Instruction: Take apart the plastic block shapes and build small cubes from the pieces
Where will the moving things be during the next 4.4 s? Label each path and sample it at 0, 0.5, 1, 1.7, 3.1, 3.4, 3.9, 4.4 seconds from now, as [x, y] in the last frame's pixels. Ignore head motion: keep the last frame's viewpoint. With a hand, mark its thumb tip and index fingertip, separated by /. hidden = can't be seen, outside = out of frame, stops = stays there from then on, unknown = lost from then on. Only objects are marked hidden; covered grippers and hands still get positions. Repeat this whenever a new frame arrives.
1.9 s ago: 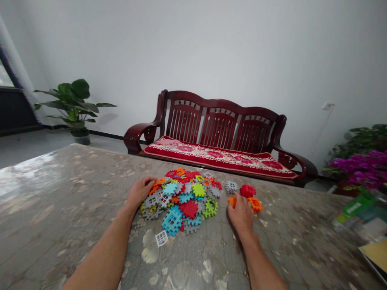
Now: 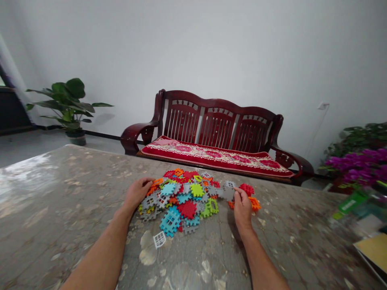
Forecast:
gray solid block tile: [227, 193] [242, 209] [241, 216] [241, 220] hidden hidden hidden hidden
right hand: [237, 192]/[233, 189] [244, 201]/[238, 201] [246, 213]/[246, 212] [241, 209]/[241, 206] [229, 198]/[224, 194] [227, 204]/[223, 194] [223, 211]/[217, 199] [226, 216]/[217, 204]

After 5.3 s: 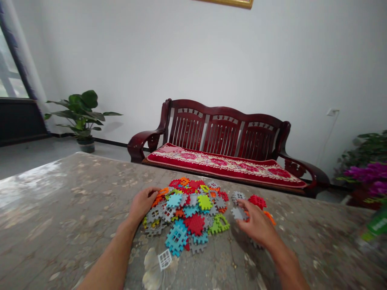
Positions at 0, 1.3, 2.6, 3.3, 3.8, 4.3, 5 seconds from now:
gray window block tile: [239, 213] [232, 200] [240, 197] [240, 197] [240, 197] hidden hidden
gray toothed block tile: hidden hidden [223, 194] [223, 204] [224, 206] [232, 199] [238, 196]
right hand: [242, 219]/[237, 201] [229, 205]/[226, 191] [223, 193]/[221, 186] [227, 210]/[221, 196] [222, 214]/[219, 200] [231, 204]/[231, 188] [245, 200]/[238, 186]

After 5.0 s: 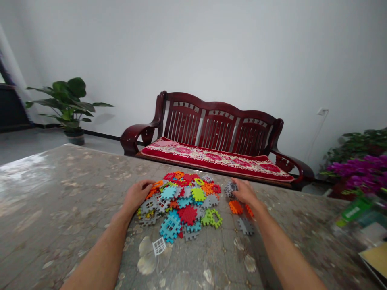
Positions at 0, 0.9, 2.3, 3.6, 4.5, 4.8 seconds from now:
lime green frame tile: [213, 217] [213, 215] [223, 214] [216, 207] stops
red solid block tile: [187, 215] [187, 215] [187, 215] [187, 215] [186, 216] [195, 212]
right hand: [237, 192]/[231, 179] [215, 216]/[213, 202] [221, 211]/[220, 201] [220, 209]/[217, 201] [189, 225]/[189, 209] [197, 221]/[198, 206]

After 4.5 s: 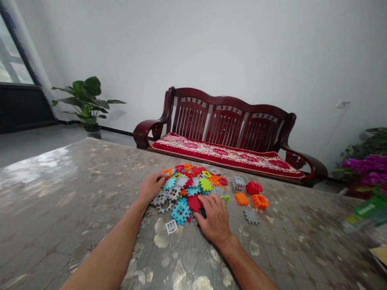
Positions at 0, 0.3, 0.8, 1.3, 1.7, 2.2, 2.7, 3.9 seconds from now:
red solid block tile: [195, 203] [203, 200] [212, 200] [213, 204] [213, 207] [214, 211] [213, 214] [247, 195]
right hand: [198, 211]/[198, 197] [205, 208]/[206, 195] [216, 206]/[212, 195] [196, 215]/[193, 203] [196, 213]/[192, 200] [221, 209]/[214, 199] [213, 217]/[211, 204] [246, 193]/[245, 184]

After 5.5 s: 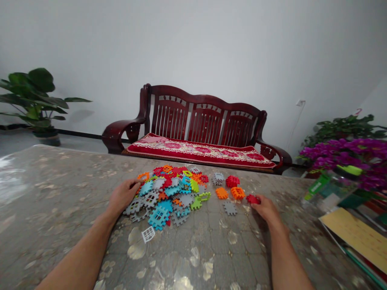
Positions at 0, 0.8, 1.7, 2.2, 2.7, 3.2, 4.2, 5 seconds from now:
red solid block tile: [253, 200] [250, 193] [251, 194] [249, 188] [235, 179] stops
left hand: [140, 183]/[143, 182] [139, 183]/[143, 183] [140, 183]/[142, 183] [140, 183]/[142, 183] [140, 183]/[143, 183] [140, 183]/[143, 183] [140, 182]/[144, 182] [161, 191]/[166, 180]
right hand: [253, 203]/[254, 197] [253, 198]/[253, 190] [251, 195]/[255, 196] [249, 192]/[255, 188] [235, 180]/[241, 178] [234, 176]/[240, 178] [206, 196]/[201, 194] [198, 199]/[196, 197]

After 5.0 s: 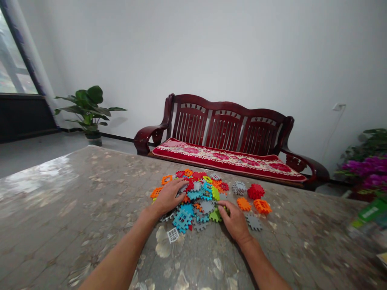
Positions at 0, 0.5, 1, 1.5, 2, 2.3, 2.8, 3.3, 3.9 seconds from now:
lime green frame tile: [221, 209] [220, 209] [220, 208] [221, 210] [220, 214] [218, 214] hidden hidden [229, 215]
red solid block tile: [189, 185] [186, 187] [183, 181] [181, 180] [184, 183] [193, 187] [209, 208] [226, 199] [256, 191]
left hand: [184, 194]/[189, 184] [185, 192]/[187, 185] [182, 183]/[183, 184] [179, 180]/[181, 174] [182, 182]/[185, 174] [191, 188]/[195, 177] [208, 206]/[211, 188] [152, 174]/[152, 168] [153, 182]/[153, 178]
right hand: [220, 207]/[217, 204] [225, 202]/[222, 203] [225, 201]/[222, 205] [226, 201]/[224, 202] [225, 203]/[222, 204] [223, 205]/[221, 198] [206, 214]/[208, 197] [223, 202]/[223, 191] [258, 190]/[266, 183]

